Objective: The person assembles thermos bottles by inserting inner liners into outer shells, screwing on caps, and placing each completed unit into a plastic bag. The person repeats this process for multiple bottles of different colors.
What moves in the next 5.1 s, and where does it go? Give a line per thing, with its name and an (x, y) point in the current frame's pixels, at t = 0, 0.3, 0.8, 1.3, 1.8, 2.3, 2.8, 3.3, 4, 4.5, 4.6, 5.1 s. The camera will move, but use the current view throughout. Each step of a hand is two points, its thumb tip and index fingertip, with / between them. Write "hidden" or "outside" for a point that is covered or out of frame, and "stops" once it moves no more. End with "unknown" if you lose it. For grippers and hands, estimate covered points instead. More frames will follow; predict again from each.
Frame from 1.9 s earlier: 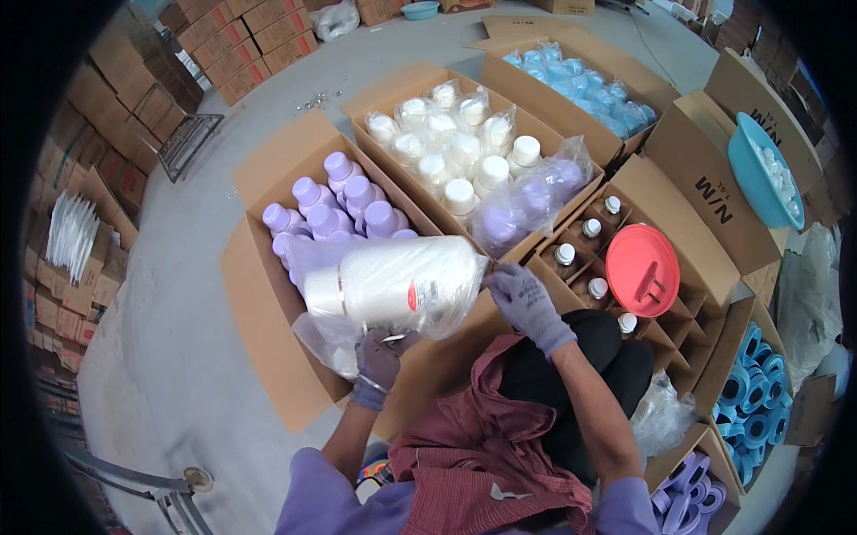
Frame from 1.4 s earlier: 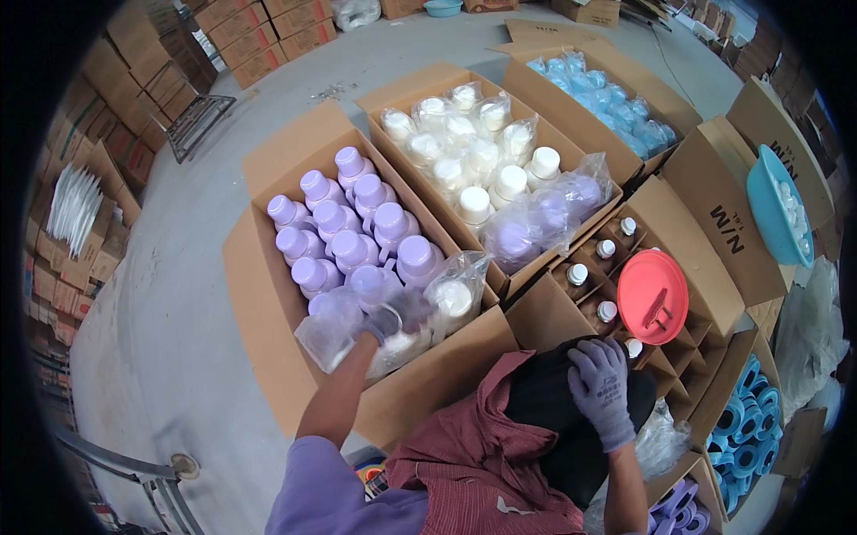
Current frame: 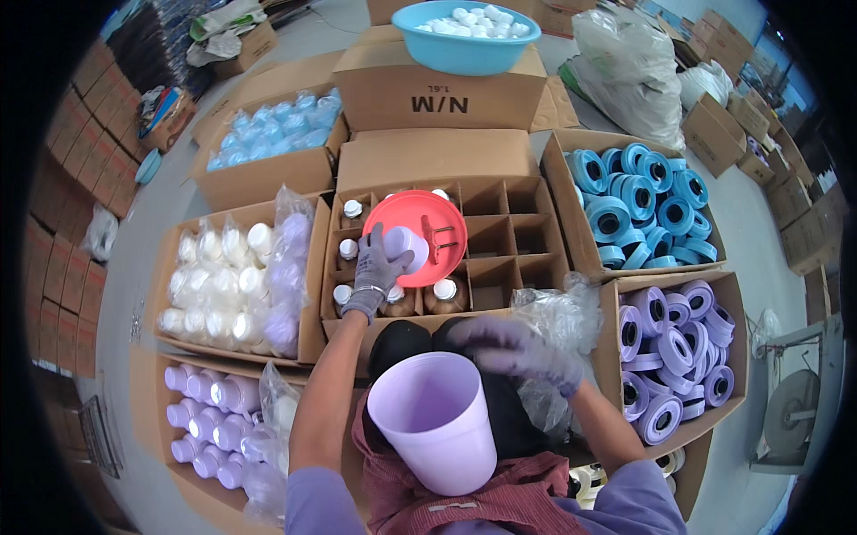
purple thermos shell: (433, 421) (433, 421) (433, 421) (433, 421) (432, 428) (372, 422) (377, 402) (409, 389) (431, 426) (451, 423) (457, 422) (467, 437)
purple cup cap: (406, 249) (516, 262) stops
red round tray: (418, 237) (424, 236) (533, 259) stops
silver glass liner: (445, 294) (455, 294) (461, 252) (439, 241) (363, 360) (405, 420) (405, 384) hidden hidden hidden hidden (465, 398)
left hand: (411, 259)/(378, 224) (384, 260)/(372, 249) (475, 251)/(476, 249) (385, 236)/(428, 241) (325, 356)/(322, 308) (400, 427)/(379, 382) (397, 411)/(381, 377) (374, 344)/(358, 329) (417, 367)/(397, 367) (447, 366)/(425, 364) (460, 370)/(431, 366) (532, 368)/(535, 309)
right hand: (477, 362)/(463, 337) (454, 306)/(460, 290) (442, 302)/(435, 286) (466, 244)/(479, 207) (515, 470)/(521, 430) (412, 469)/(379, 401) (386, 448)/(376, 360) (481, 472)/(474, 434) (594, 487)/(602, 486) (563, 496)/(569, 494) (566, 498)/(573, 497) (621, 374)/(641, 337)

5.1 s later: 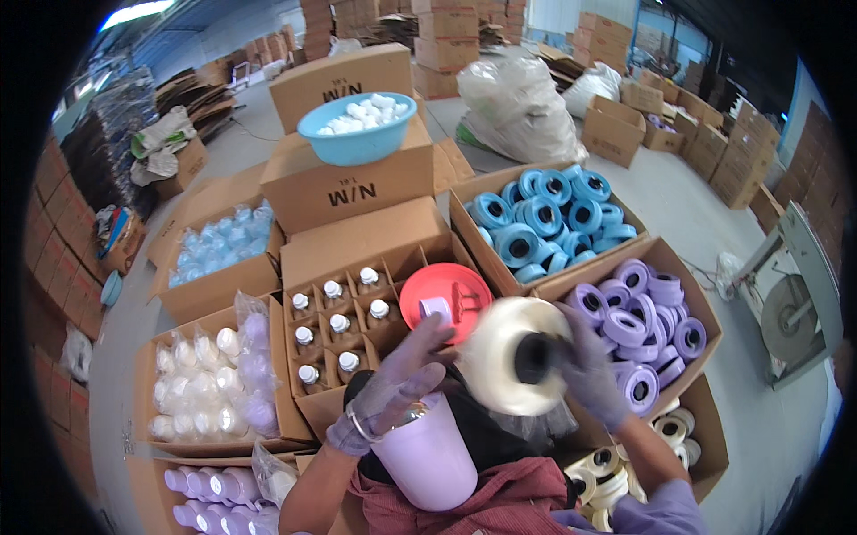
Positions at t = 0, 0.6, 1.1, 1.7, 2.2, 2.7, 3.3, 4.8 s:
cream thermos base: (516, 356) (393, 313) (379, 324) (401, 412) (409, 410) (396, 398) (338, 350) hidden
purple thermos base: hidden hidden hidden hidden hidden (572, 307) (565, 323) (331, 323)
left hand: (441, 366)/(439, 326) (399, 352)/(374, 307) (377, 366)/(359, 318) (408, 452)/(394, 405) (382, 407)/(396, 395) (357, 423)/(351, 380) (321, 343)/(318, 338) (305, 342)/(327, 319)
right hand: (551, 357)/(553, 319) (398, 305)/(379, 310) (409, 301)/(396, 347) (408, 382)/(392, 387) (436, 401)/(414, 389) (439, 385)/(430, 351) (569, 319)/(577, 303) (343, 339)/(338, 290)

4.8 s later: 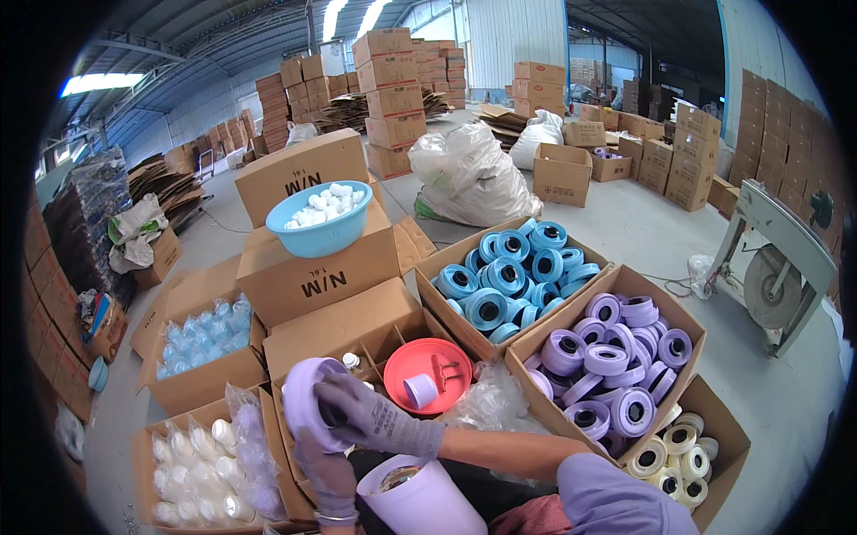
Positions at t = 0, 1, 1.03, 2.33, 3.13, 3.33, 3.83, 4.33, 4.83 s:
purple thermos shell: (423, 502) (436, 514) (431, 516) (448, 476) (454, 488) (460, 490) outside outside outside
purple thermos base: (316, 404) (405, 478) (397, 484) (507, 449) (494, 442) (462, 435) (411, 509) (399, 531) (431, 533)
left hand: (297, 426)/(314, 404) (385, 488)/(383, 474) (377, 484)/(381, 471) (420, 505)/(426, 489) (405, 498)/(410, 487) (418, 510)/(416, 494) (417, 509)/(417, 491) (401, 528)/(390, 521) (390, 484)/(402, 476)
right hand: (331, 420)/(319, 376) (401, 449)/(387, 464) (404, 460)/(387, 467) (492, 409)/(471, 421) (482, 397)/(458, 402) (472, 414)/(447, 416) (446, 482)/(415, 465) (448, 526)/(412, 502) outside

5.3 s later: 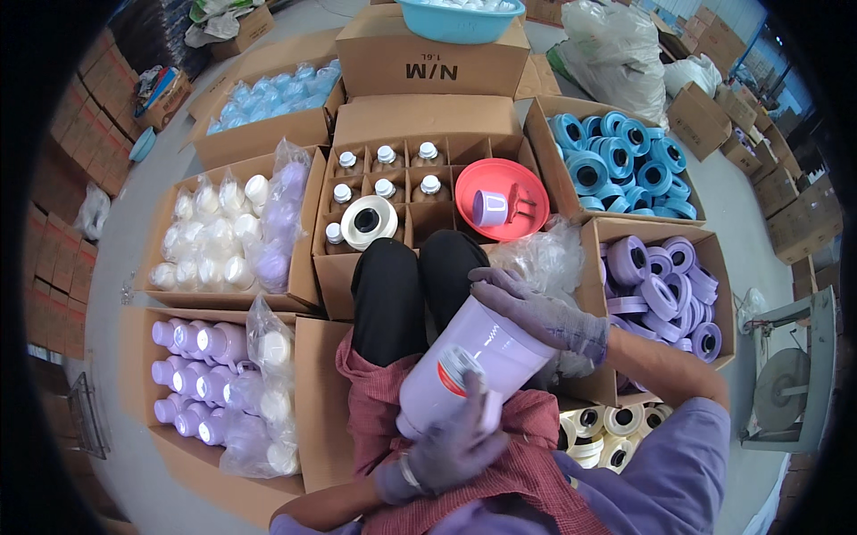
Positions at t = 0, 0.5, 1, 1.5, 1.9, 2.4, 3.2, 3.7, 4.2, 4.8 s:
purple thermos shell: (471, 368) (464, 364) (392, 339) (336, 251) (304, 327) (287, 268) (436, 370) (428, 399) (410, 345) (436, 355)
purple cup cap: (489, 209) (489, 209) (489, 209) (453, 247) (441, 366) (432, 316) hidden hidden hidden (442, 268)
purple thermos base: (516, 316) (501, 314) (372, 270) (269, 247) (191, 285) (161, 227) (452, 322) (452, 367) (480, 307) hidden
red wrench tool: (520, 203) (520, 203) (520, 203) (520, 203) (520, 203) (520, 203) (528, 223) (483, 369) (493, 171) (523, 206)
left hand: (492, 421)/(462, 361) (441, 398)/(426, 352) (330, 333)/(349, 339) (312, 281)/(314, 297) (277, 246)/(306, 249) (299, 295)/(331, 294) (382, 321)/(389, 342) (383, 352)/(397, 357) (395, 367)/(405, 318) (425, 372)/(385, 318)
right hand: (484, 326)/(465, 286) (480, 342)/(459, 294) (470, 243)/(462, 201) (465, 268)/(462, 222) (413, 321)/(381, 363) (465, 284)/(424, 317) (512, 239)/(496, 242) (488, 365)/(467, 337) (483, 187)/(481, 190) (473, 242)/(446, 224)

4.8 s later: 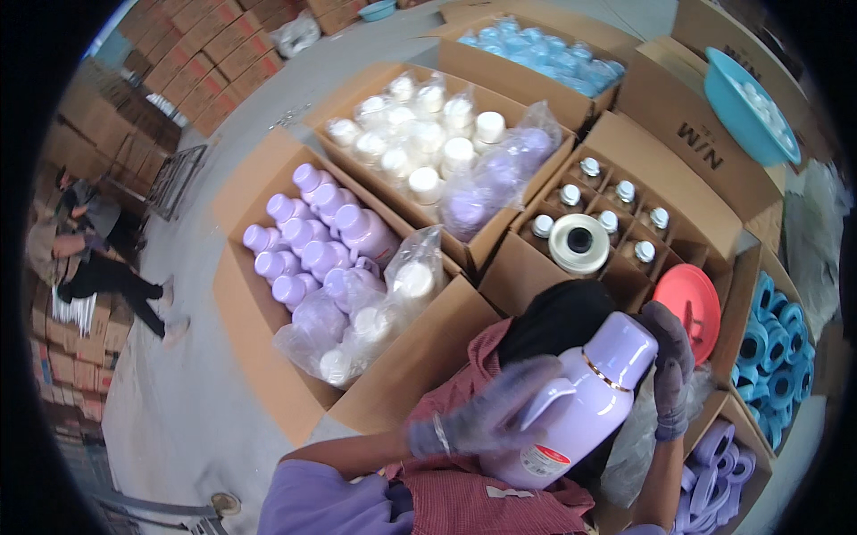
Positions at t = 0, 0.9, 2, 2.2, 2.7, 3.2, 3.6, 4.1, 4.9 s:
purple thermos shell: (562, 421) (585, 392) (581, 382) (583, 384) (571, 422) (579, 437) (551, 421) (520, 401) (553, 416)
purple cup cap: (620, 350) (619, 344) (623, 340) (625, 342) (609, 361) (626, 360) (600, 340) (570, 317) (601, 342)
clear plastic bag: hidden hidden hidden hidden hidden hidden hidden (655, 428) (666, 399)
left hand: (542, 428)/(555, 362) (561, 392)/(563, 350) (557, 389)/(564, 355) (560, 392)/(566, 354) (549, 374)/(557, 338) (694, 339)/(701, 308) (714, 356)/(716, 328) (594, 293)/(596, 273) (620, 290)/(633, 279)
right hand: (664, 359)/(651, 316) (654, 326)/(622, 303) (654, 317)/(629, 300) (659, 319)/(629, 304) (635, 339)/(619, 315) (633, 442)/(647, 429) (622, 459)/(636, 449) (608, 472)/(626, 467) (644, 424)/(649, 422)

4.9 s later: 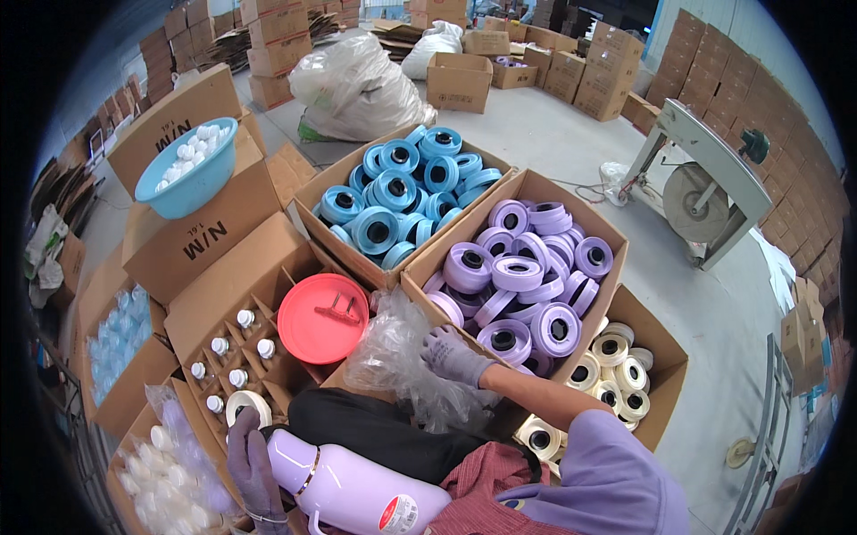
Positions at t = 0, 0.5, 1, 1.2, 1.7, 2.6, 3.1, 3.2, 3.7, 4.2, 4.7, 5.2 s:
purple thermos shell: (371, 492) (362, 500) (362, 500) (362, 500) (357, 494) (349, 526) outside outside outside outside outside (173, 503)
purple cup cap: (291, 460) (292, 463) (292, 463) (292, 463) (292, 462) outside outside outside outside hidden outside (150, 483)
clear plastic bag: (402, 341) (324, 295) (246, 323) (238, 393) (276, 455) (346, 534) outside outside outside outside outside (172, 496)
white thermos shell with cap: (206, 521) (206, 521) (206, 521) (206, 521) (206, 521) (206, 521) (206, 521) (206, 521) (206, 521) (214, 510) (138, 426) (175, 406)
left hand: (249, 436)/(247, 415) (285, 381)/(287, 363) (216, 371)/(226, 358) (217, 409)/(205, 395) outside/(367, 526) outside outside outside outside outside outside (183, 484)/(185, 482)
right hand: (426, 363)/(426, 356) (362, 253)/(370, 267) (306, 307)/(278, 310) (292, 379)/(273, 360) (368, 418)/(351, 398) (375, 516)/(358, 520) (307, 499)/(286, 503) (312, 497)/(291, 503) (248, 504)/(236, 506) (229, 517)/(206, 517) (160, 402)/(136, 364) (223, 382)/(222, 344)

